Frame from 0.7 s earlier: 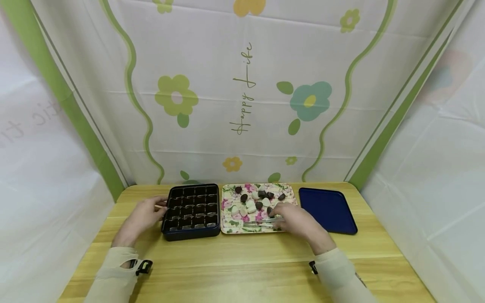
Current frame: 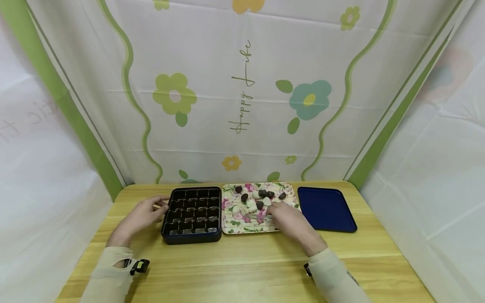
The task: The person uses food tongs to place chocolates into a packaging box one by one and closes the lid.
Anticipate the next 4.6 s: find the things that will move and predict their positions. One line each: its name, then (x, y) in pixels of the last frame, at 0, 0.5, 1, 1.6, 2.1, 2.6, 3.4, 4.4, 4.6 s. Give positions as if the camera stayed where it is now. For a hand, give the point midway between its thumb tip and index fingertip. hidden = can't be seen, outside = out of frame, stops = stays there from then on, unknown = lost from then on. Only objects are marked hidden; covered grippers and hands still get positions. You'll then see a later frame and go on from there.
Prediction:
metal food tongs: (261, 216) (268, 198) (248, 195) (237, 197) (238, 198) (240, 199) (239, 200) (221, 204) (218, 207)
white chocolate: (236, 210) (236, 210) (236, 210) (236, 210) (236, 212) (237, 213) (235, 214) (215, 219) (212, 222)
left hand: (166, 204) (172, 198) (172, 193) (171, 194) (171, 194) (172, 195) (172, 198) (169, 200) (169, 201)
right hand: (270, 221) (266, 201) (249, 190) (237, 193) (234, 202) (238, 202) (240, 203) (219, 207) (215, 212)

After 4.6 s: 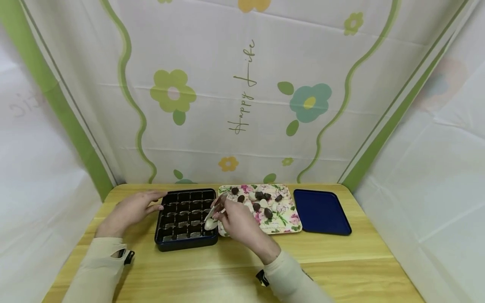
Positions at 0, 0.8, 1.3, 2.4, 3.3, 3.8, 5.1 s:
metal food tongs: (217, 209) (212, 212) (243, 188) (256, 196) (234, 191) (216, 198) (241, 193)
white chocolate: (250, 211) (250, 211) (250, 211) (250, 213) (226, 207) (210, 214) (208, 221)
right hand: (213, 215) (209, 217) (239, 192) (255, 200) (230, 195) (215, 203) (238, 198)

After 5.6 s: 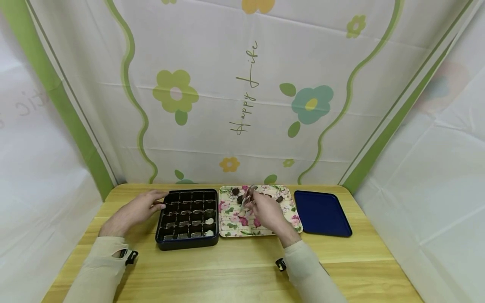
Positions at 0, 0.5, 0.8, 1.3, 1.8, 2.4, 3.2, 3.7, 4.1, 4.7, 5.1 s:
metal food tongs: (247, 200) (252, 199) (255, 198) (247, 199) (245, 204) (234, 190) (212, 193) (217, 188) (239, 181) (254, 184) (251, 190)
white chocolate: (242, 214) (238, 217) (238, 218) (242, 218) (241, 219) (228, 206) (209, 207) (209, 211) stops
right hand: (246, 205) (250, 201) (251, 201) (246, 204) (246, 208) (231, 194) (210, 195) (215, 192) (235, 184) (250, 188) (250, 194)

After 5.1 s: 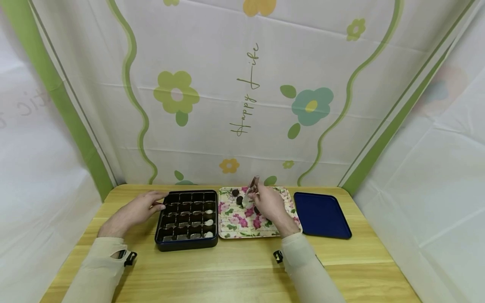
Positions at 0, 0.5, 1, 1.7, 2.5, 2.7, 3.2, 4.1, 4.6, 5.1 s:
metal food tongs: (251, 191) (252, 190) (252, 198) (247, 199) (241, 190) (235, 183) (217, 181) (208, 186) (229, 177) (244, 176)
white chocolate: (246, 204) (245, 206) (244, 215) (242, 215) (235, 204) (229, 195) (212, 194) (209, 201) stops
right hand: (250, 195) (250, 195) (247, 201) (245, 203) (239, 194) (231, 188) (215, 183) (207, 187) (225, 181) (240, 181)

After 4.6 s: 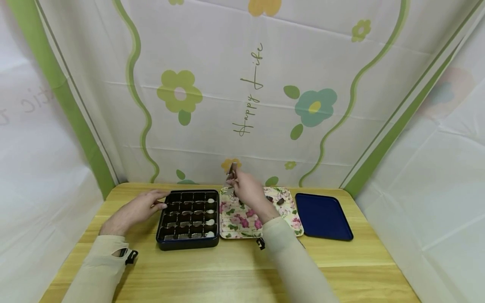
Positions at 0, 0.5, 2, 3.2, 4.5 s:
metal food tongs: (231, 177) (246, 177) (264, 197) (259, 197) (226, 199)
dark chocolate: hidden (259, 211) (259, 211) (247, 217) (218, 214)
right hand: (227, 181) (242, 181) (263, 201) (257, 200) (224, 204)

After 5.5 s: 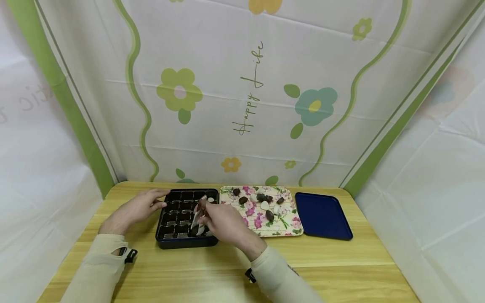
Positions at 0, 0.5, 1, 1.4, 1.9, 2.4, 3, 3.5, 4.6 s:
metal food tongs: (199, 215) (212, 208) (247, 188) (248, 190) (254, 193) (251, 193) (242, 197) (251, 196) (241, 202)
dark chocolate: (243, 200) (243, 200) (243, 200) (243, 200) (244, 203) (237, 202) (237, 202) (237, 211) (236, 214)
right hand: (196, 219) (210, 212) (243, 193) (247, 193) (252, 195) (246, 197) (240, 199) (248, 197) (241, 204)

